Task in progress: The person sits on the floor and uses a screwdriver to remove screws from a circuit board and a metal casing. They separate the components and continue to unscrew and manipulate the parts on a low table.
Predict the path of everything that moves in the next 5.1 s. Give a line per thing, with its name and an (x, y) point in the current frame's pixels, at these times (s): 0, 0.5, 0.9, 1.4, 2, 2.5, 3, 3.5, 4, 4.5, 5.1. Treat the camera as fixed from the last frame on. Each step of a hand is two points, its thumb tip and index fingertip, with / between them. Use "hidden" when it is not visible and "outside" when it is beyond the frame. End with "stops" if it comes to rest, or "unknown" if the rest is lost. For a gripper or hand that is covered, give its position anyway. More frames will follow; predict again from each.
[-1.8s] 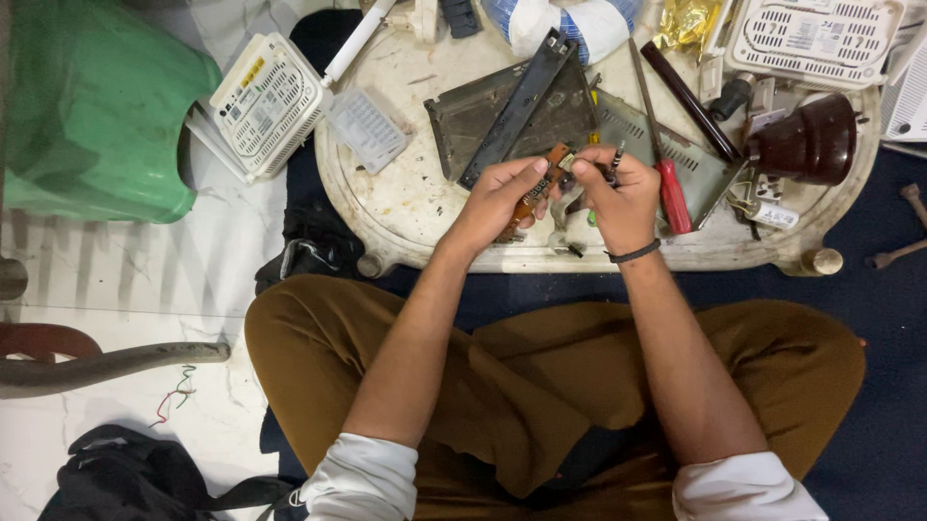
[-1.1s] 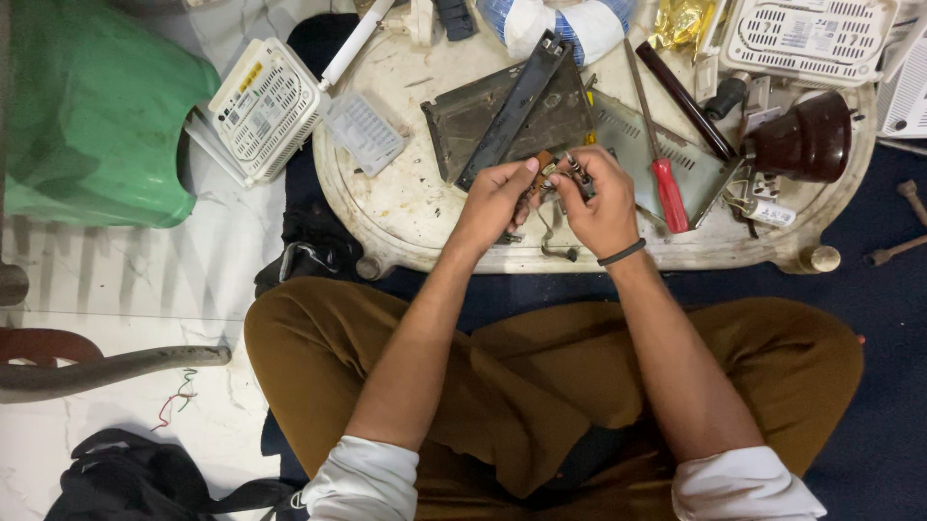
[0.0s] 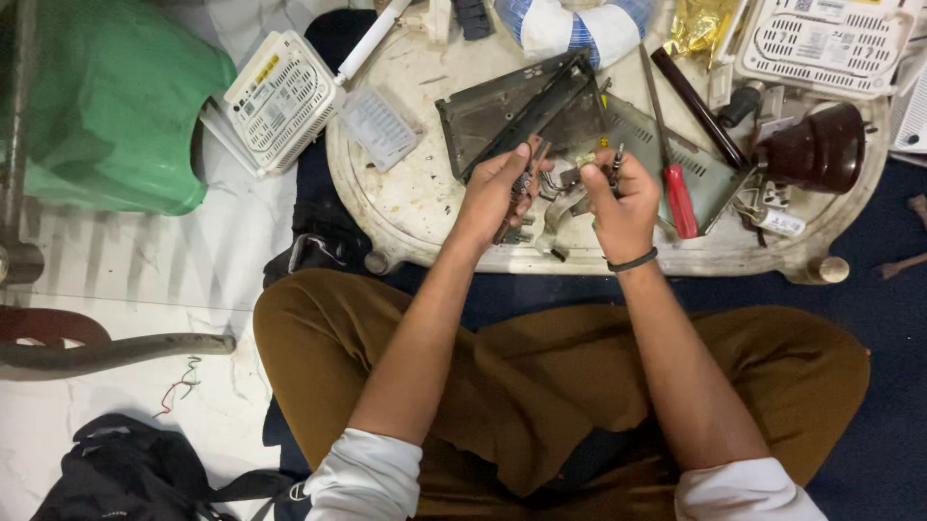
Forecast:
narrow orange circuit board: (523, 185) (525, 181) (525, 175) (526, 174) (533, 174) (541, 184) stops
left hand: (522, 146)/(548, 170) (543, 153)/(561, 170) (559, 176)/(558, 169) (559, 176)/(558, 171) (565, 177)/(565, 154) (573, 189)/(567, 169) (567, 178)/(564, 164) stops
right hand: (586, 169)/(592, 163) (586, 167)/(589, 159) (574, 175)/(578, 166) (578, 175)/(575, 169) (579, 175)/(583, 166) (579, 174)/(583, 165) (577, 176)/(584, 163) (578, 173)/(584, 166) (576, 173)/(571, 168) stops

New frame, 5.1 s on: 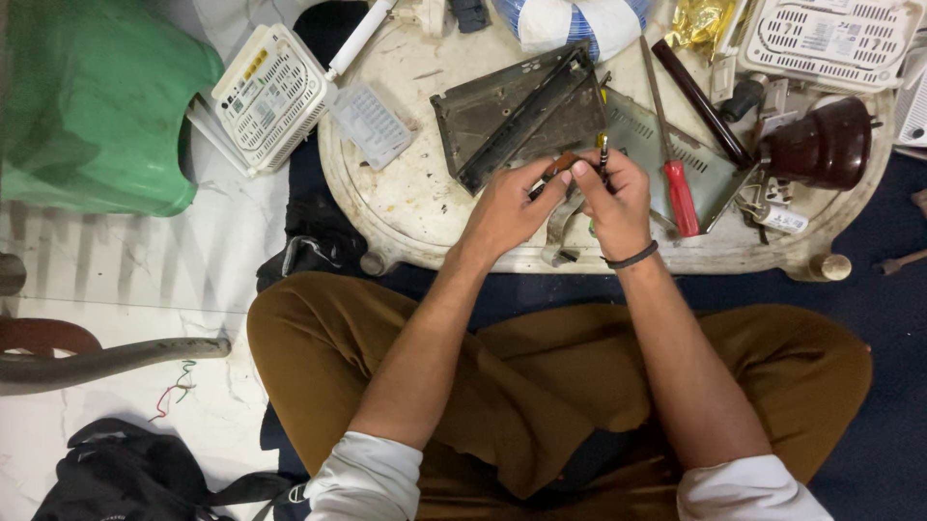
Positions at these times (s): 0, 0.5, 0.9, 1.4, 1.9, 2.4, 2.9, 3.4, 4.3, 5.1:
narrow orange circuit board: (543, 181) (540, 177) (543, 178) (533, 174) (542, 190) (537, 199) (530, 202) (524, 195) (529, 189) (547, 193)
green-handled precision screwdriver: (603, 177) (599, 174) (608, 178) (618, 174) (643, 183) (652, 182) (647, 186) (647, 193) (636, 192) (612, 185)
grey ribbon cable with connector: (561, 220) (560, 219) (563, 223) (565, 208) (595, 185) (605, 186) (598, 182) (599, 187) (600, 186) (574, 224)
left hand: (565, 180)/(565, 166) (550, 167)/(557, 190) (552, 165)/(560, 190) (534, 154)/(551, 174) (569, 194)/(573, 201) (566, 217)/(562, 218) (553, 225)/(560, 216) (553, 213)/(549, 195) (556, 206)/(558, 184) (565, 201)/(574, 145)
right hand: (580, 166)/(573, 166) (579, 166)/(570, 159) (574, 171)/(572, 156) (582, 164)/(593, 146) (644, 142)/(642, 141) (662, 133)/(657, 128) (642, 142)/(643, 133) (648, 141)/(641, 133) (649, 138)/(633, 134) (576, 168)/(584, 164)

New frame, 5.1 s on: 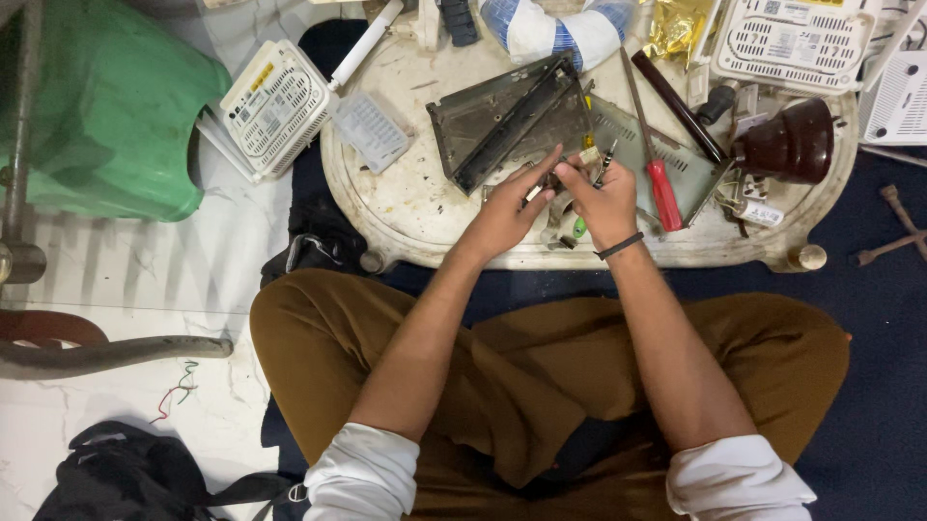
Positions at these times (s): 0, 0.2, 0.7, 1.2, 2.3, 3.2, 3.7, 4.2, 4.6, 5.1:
narrow orange circuit board: (536, 190) (535, 189) (526, 187) (533, 190) (538, 194) (498, 183) (481, 172) (534, 201) (543, 198) (546, 186)
green-handled precision screwdriver: (595, 184) (594, 183) (609, 185) (620, 183) (640, 187) (647, 185) (629, 171) (607, 180) stops
grey ribbon cable with connector: (561, 207) (558, 206) (581, 171) (581, 169) (610, 206) (610, 214) (610, 214) hidden hidden hidden
left hand: (553, 197)/(559, 144) (552, 196)/(558, 146) (552, 196)/(551, 163) (557, 201)/(557, 186) (546, 214)/(546, 184) (487, 154)/(514, 142) (471, 148)/(494, 127) (541, 204)/(548, 147) (546, 198)/(560, 172) (544, 189)/(553, 182)
right hand: (562, 169)/(570, 166) (561, 169)/(569, 168) (625, 138)/(596, 134) (618, 135)/(608, 120) (618, 204)/(620, 199) (635, 201)/(634, 194) (601, 175)/(610, 161) (579, 169)/(571, 158) (581, 164)/(576, 163) (582, 159)/(580, 157)

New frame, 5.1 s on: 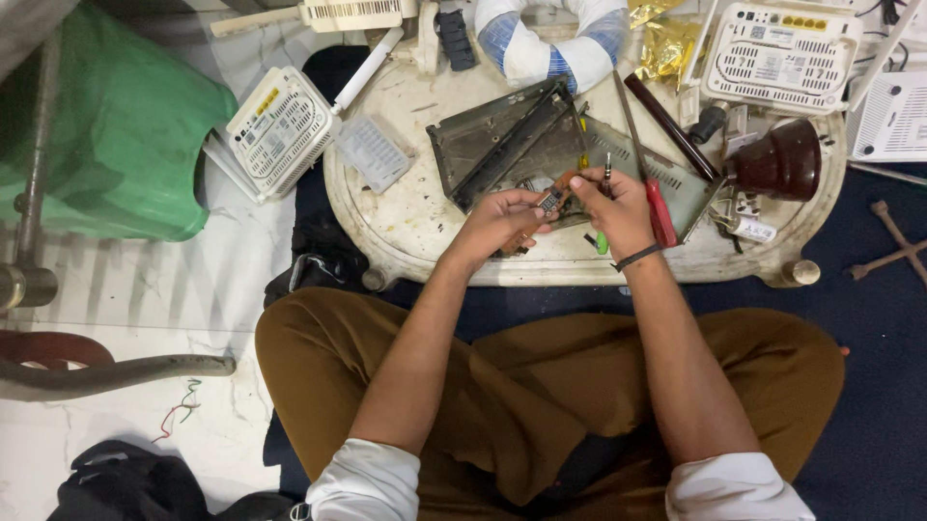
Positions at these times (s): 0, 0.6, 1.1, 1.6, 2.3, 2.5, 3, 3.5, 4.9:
narrow orange circuit board: (542, 208) (544, 207) (538, 213) (523, 203) (512, 208) (527, 208) (539, 218) (542, 203) (550, 202)
green-handled precision screwdriver: (605, 197) (605, 199) (602, 204) (589, 221) (588, 249) (582, 250) (586, 258) (615, 217) (597, 209)
left hand: (540, 211)/(548, 204) (531, 205)/(544, 199) (528, 217)/(540, 210) (520, 209)/(526, 202) (494, 202)/(511, 198) (513, 206)/(530, 191) (524, 221)/(544, 198) (545, 208)/(551, 191) (551, 214)/(557, 184)
right hand: (576, 182)/(574, 180) (579, 185)/(578, 179) (582, 190)/(577, 187) (581, 194)/(561, 192) (597, 210)/(564, 211) (591, 209)/(560, 210) (587, 223)/(573, 216) (583, 203)/(582, 190) (565, 203)/(565, 202)

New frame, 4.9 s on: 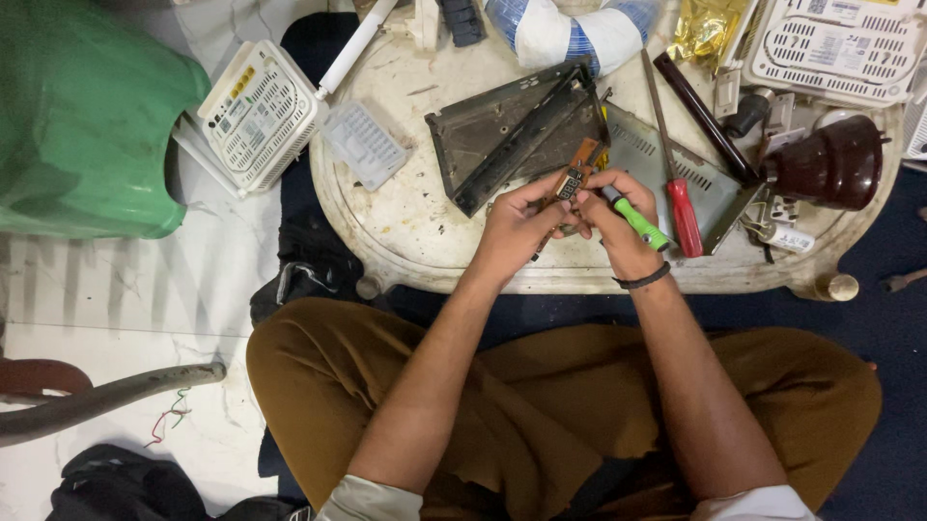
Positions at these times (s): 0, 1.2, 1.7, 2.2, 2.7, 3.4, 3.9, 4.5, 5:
narrow orange circuit board: (565, 192) (557, 193) stops
green-handled precision screwdriver: (620, 204) (621, 206) (634, 218) (636, 196) stops
left hand: (566, 207)/(573, 171) (554, 203)/(563, 171) (538, 195)/(553, 164) (545, 195)/(546, 170) (555, 201)/(554, 173) stops
right hand: (582, 195)/(583, 193) (587, 193)/(576, 186) (591, 200)/(585, 187) (591, 185)/(590, 197) (595, 176)/(591, 192) stops

